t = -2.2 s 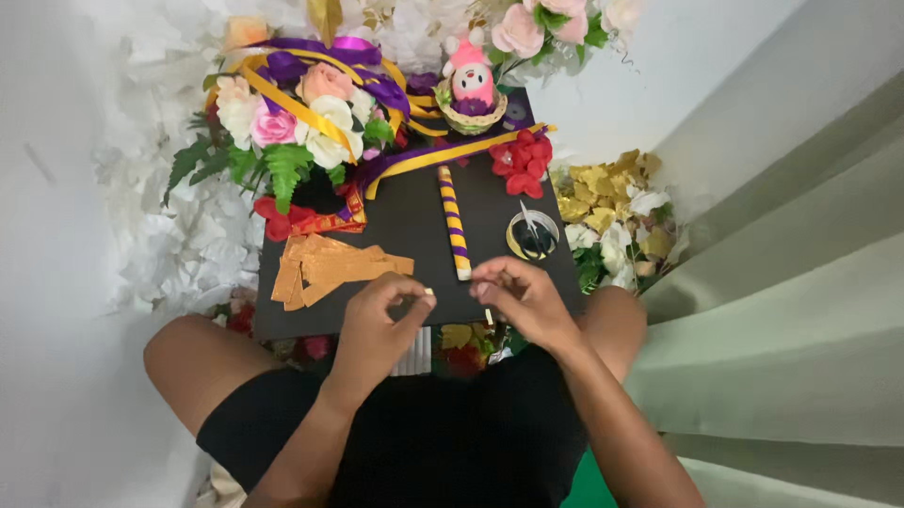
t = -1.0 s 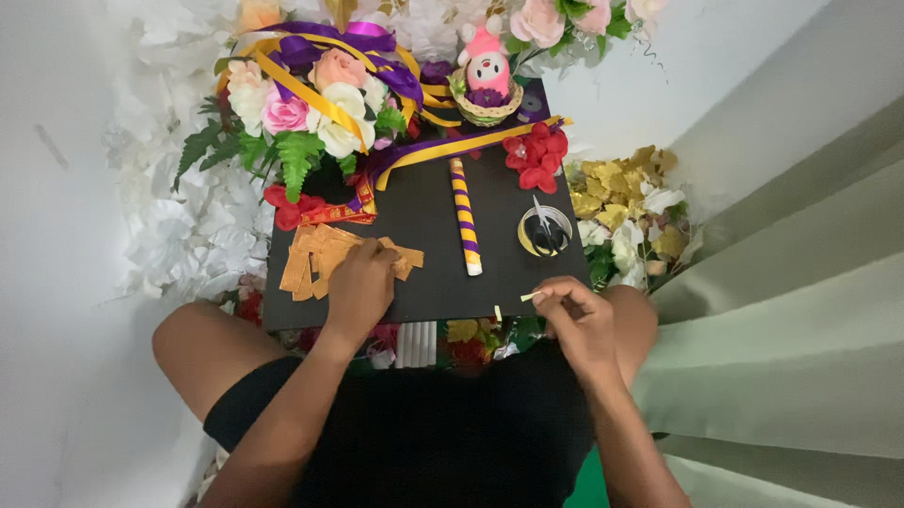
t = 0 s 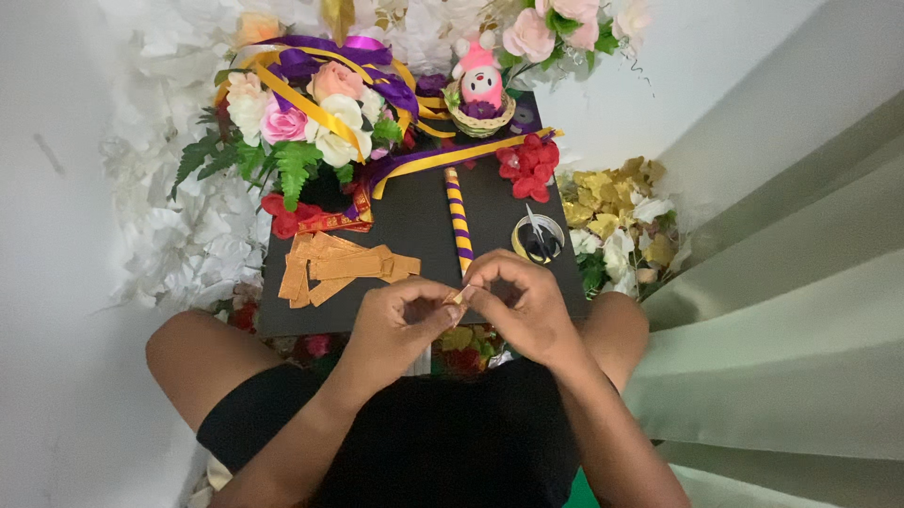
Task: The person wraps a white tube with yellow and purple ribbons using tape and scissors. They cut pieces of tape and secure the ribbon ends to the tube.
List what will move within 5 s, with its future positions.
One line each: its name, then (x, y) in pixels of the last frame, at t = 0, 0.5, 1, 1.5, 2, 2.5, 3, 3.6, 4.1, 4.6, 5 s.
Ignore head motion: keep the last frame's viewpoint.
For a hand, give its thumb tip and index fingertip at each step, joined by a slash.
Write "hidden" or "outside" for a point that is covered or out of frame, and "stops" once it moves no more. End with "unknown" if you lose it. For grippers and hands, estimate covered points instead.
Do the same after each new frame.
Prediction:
tube wrapped in yellow and purple ribbon: (459, 223) (459, 223) (459, 223) (459, 223) (459, 223) (462, 210) (461, 333) (454, 363) (465, 383) (468, 399) (469, 396)
short gold and red ribbon strip: (452, 301) (460, 294) (438, 296) (454, 307) (536, 300) (566, 301) (569, 307) (554, 328) (518, 313) (499, 339) (500, 327)
small piece of yellow tape: (459, 296) (464, 288) (442, 285) (456, 279) (560, 267) (590, 283) (593, 273) (555, 267) (503, 296) (482, 333) hidden
left hand: (457, 309)/(462, 296) (462, 302)/(468, 299) (434, 287)/(442, 299) (453, 284)/(459, 286) (448, 262)/(483, 247) (485, 234)/(489, 223) (479, 282)/(470, 259) (456, 314)/(458, 296) (477, 344)/(490, 317) (487, 364)/(488, 344) (495, 359)/(499, 335)
right hand: (471, 282)/(467, 291) (465, 288)/(476, 296) (506, 274)/(508, 270) (473, 306)/(470, 278) (554, 282)/(561, 285) (588, 298)/(592, 299) (583, 294)/(577, 284) (550, 292)/(544, 282) (522, 302)/(518, 293) (502, 328)/(497, 327) (489, 324)/(490, 312)

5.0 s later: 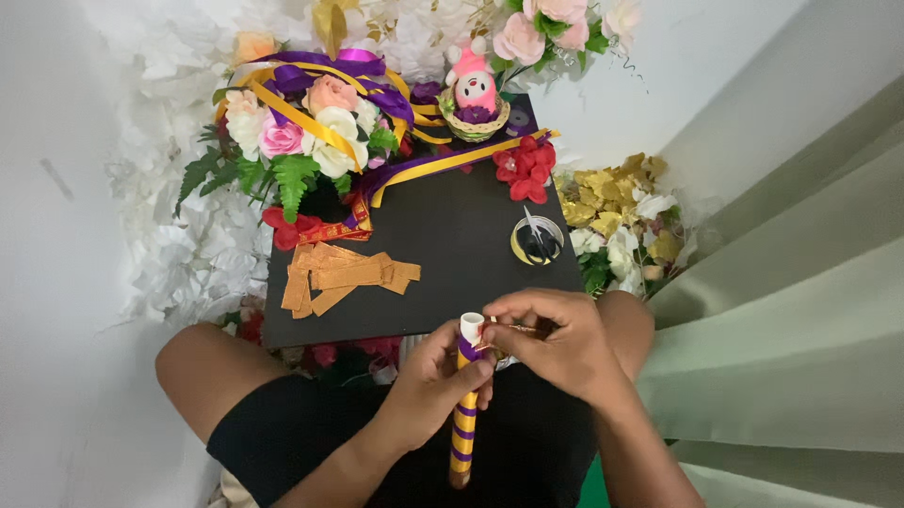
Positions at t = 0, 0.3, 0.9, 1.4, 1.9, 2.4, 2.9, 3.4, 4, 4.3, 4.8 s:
short gold and red ribbon strip: (497, 332) (498, 333) (496, 338) (491, 341) (489, 342) (486, 339) (483, 330) (478, 338) (476, 341) (474, 341) (465, 342)
left hand: (493, 363)/(497, 340) (495, 361)/(502, 344) (480, 339)/(506, 347) (464, 339)/(494, 350) (448, 327)/(492, 336) (493, 372)/(470, 338) (481, 356)/(474, 322) (472, 356)/(464, 336) (473, 363)/(467, 338) (447, 345)/(464, 340) (471, 364)/(464, 342)
right hand: (487, 329)/(487, 317) (485, 332)/(480, 321) (483, 332)/(478, 327) (480, 339)/(476, 333) (479, 337)/(479, 334) (477, 334)/(479, 333) (472, 321)/(472, 315) (468, 332)/(468, 324) (466, 337)/(464, 330) stops

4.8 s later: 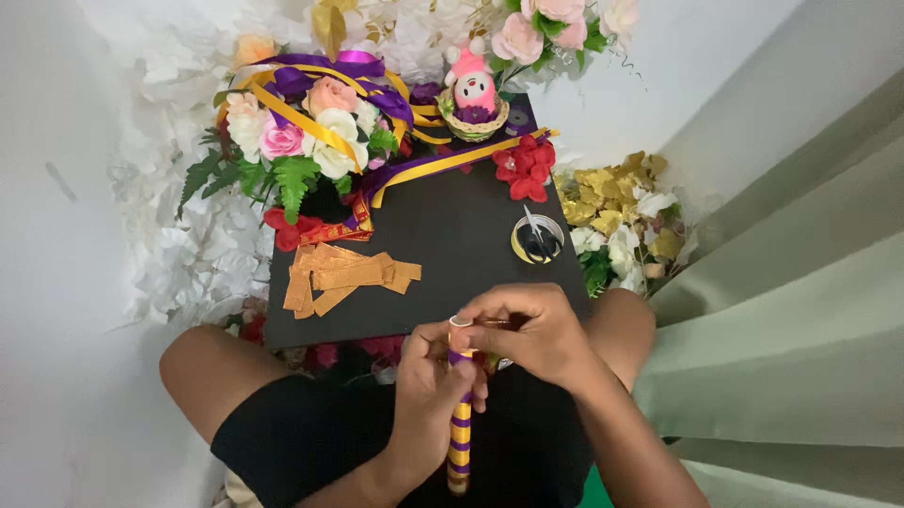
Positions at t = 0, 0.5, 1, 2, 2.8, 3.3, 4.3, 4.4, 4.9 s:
tube wrapped in yellow and purple ribbon: (460, 405) (457, 397) (458, 401) (457, 393) (453, 383) (449, 385) stops
short gold and red ribbon strip: (465, 339) (463, 345) (462, 353) (463, 334) (457, 320) (453, 322) (454, 331) stops
left hand: (471, 361)/(464, 340) (458, 360)/(462, 340) (460, 371)/(463, 350) (447, 339)/(466, 316) (460, 342)/(455, 311) (448, 343)/(451, 314) (447, 343)/(460, 318) (449, 347)/(461, 319) (447, 347)/(467, 319)
right hand: (461, 334)/(461, 324) (469, 347)/(475, 342) (471, 342)/(472, 340) (466, 330)/(477, 330) (453, 315)/(479, 324) (452, 319)/(476, 327) (472, 319)/(468, 319) stops

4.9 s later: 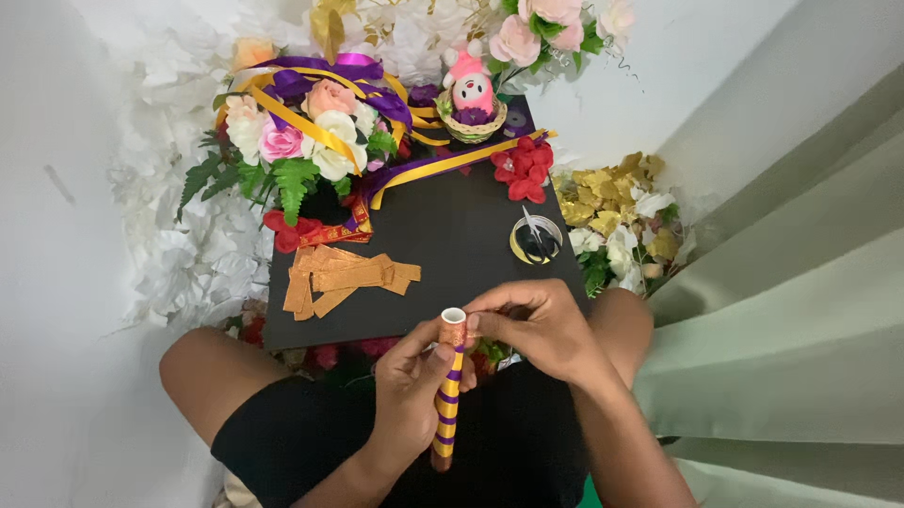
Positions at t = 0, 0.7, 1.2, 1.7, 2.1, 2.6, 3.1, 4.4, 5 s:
left hand: (446, 347)/(466, 320) (441, 338)/(449, 307) (456, 343)/(448, 317) (449, 351)/(439, 312) (452, 355)/(440, 315) (453, 363)/(449, 321) (445, 351)/(459, 312) (441, 333)/(469, 314) (456, 338)/(472, 348)
right hand: (470, 316)/(464, 319) (462, 317)/(461, 318) (454, 320)/(464, 325) (464, 329)/(463, 324) (468, 325)/(462, 317) (465, 324)/(461, 322) (466, 325)/(466, 316) (457, 333)/(463, 294) (452, 332)/(464, 316)

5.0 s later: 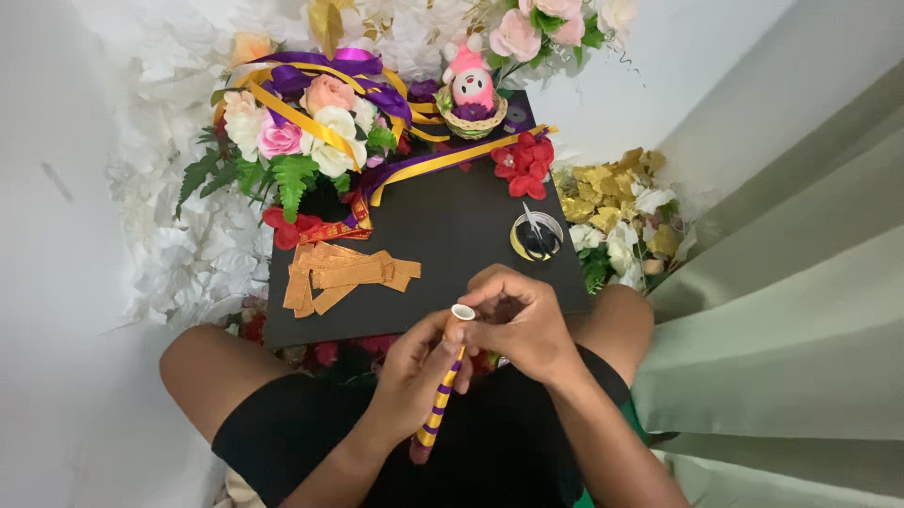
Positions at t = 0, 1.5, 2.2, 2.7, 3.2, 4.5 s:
tube wrapped in yellow and purple ribbon: (441, 385) (425, 375) (424, 375) (421, 375) (422, 364) (410, 363)
short gold and red ribbon strip: (456, 329) (438, 319) (442, 322) (440, 323) (444, 324) (456, 322)
small piece of yellow tape: hidden (495, 315) (490, 322) (484, 320) (474, 330) hidden
left hand: (458, 334)/(473, 344) (443, 331)/(460, 314) (445, 332)/(463, 315) (444, 335)/(457, 319) (450, 336)/(463, 319) (458, 335)/(463, 307)
right hand: (454, 328)/(465, 313) (498, 323)/(496, 319) (495, 332)/(499, 328) (487, 344)/(489, 333) (479, 339)/(505, 303) (477, 324)/(473, 312)

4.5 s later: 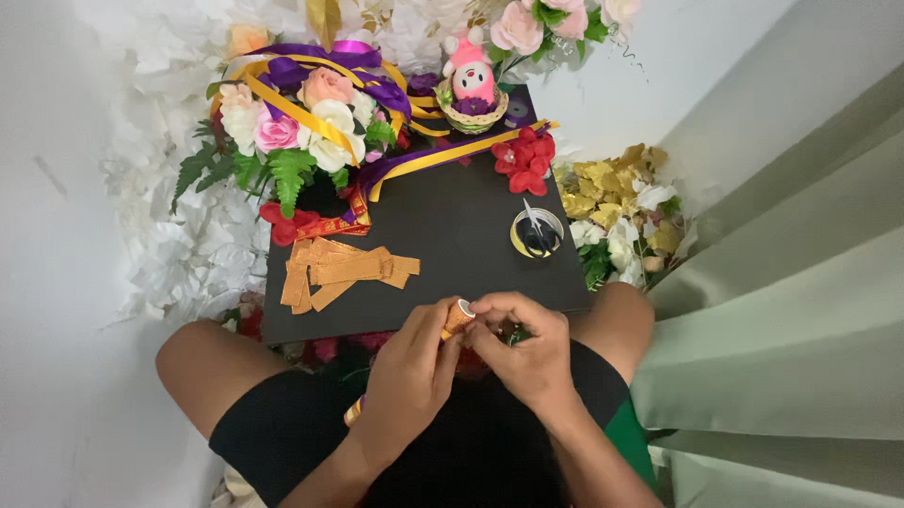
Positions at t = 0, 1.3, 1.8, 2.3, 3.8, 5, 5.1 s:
tube wrapped in yellow and purple ribbon: (408, 363) (425, 389) (427, 390) (423, 392) (447, 237) stops
short gold and red ribbon strip: (455, 320) (449, 329) (450, 328) (448, 332) (457, 288) stops
roll of yellow tape: (535, 233) (535, 233) (535, 233) (535, 233) (535, 233) (489, 248) (466, 266)
small black-handled scissors: (535, 226) (535, 226) (535, 226) (535, 226) (535, 226) (509, 240) (485, 253)
left hand: (457, 334)/(462, 306) (452, 325)/(469, 351) (454, 327)/(463, 344) (452, 329)/(477, 339) (381, 261)/(398, 277) (427, 282)/(414, 250) (466, 328)/(436, 223)
right hand: (476, 323)/(473, 311) (453, 330)/(454, 319) (454, 329)/(448, 322) (463, 322)/(453, 323) (443, 245)/(452, 250) (493, 277)/(495, 276) (472, 299)/(470, 295)

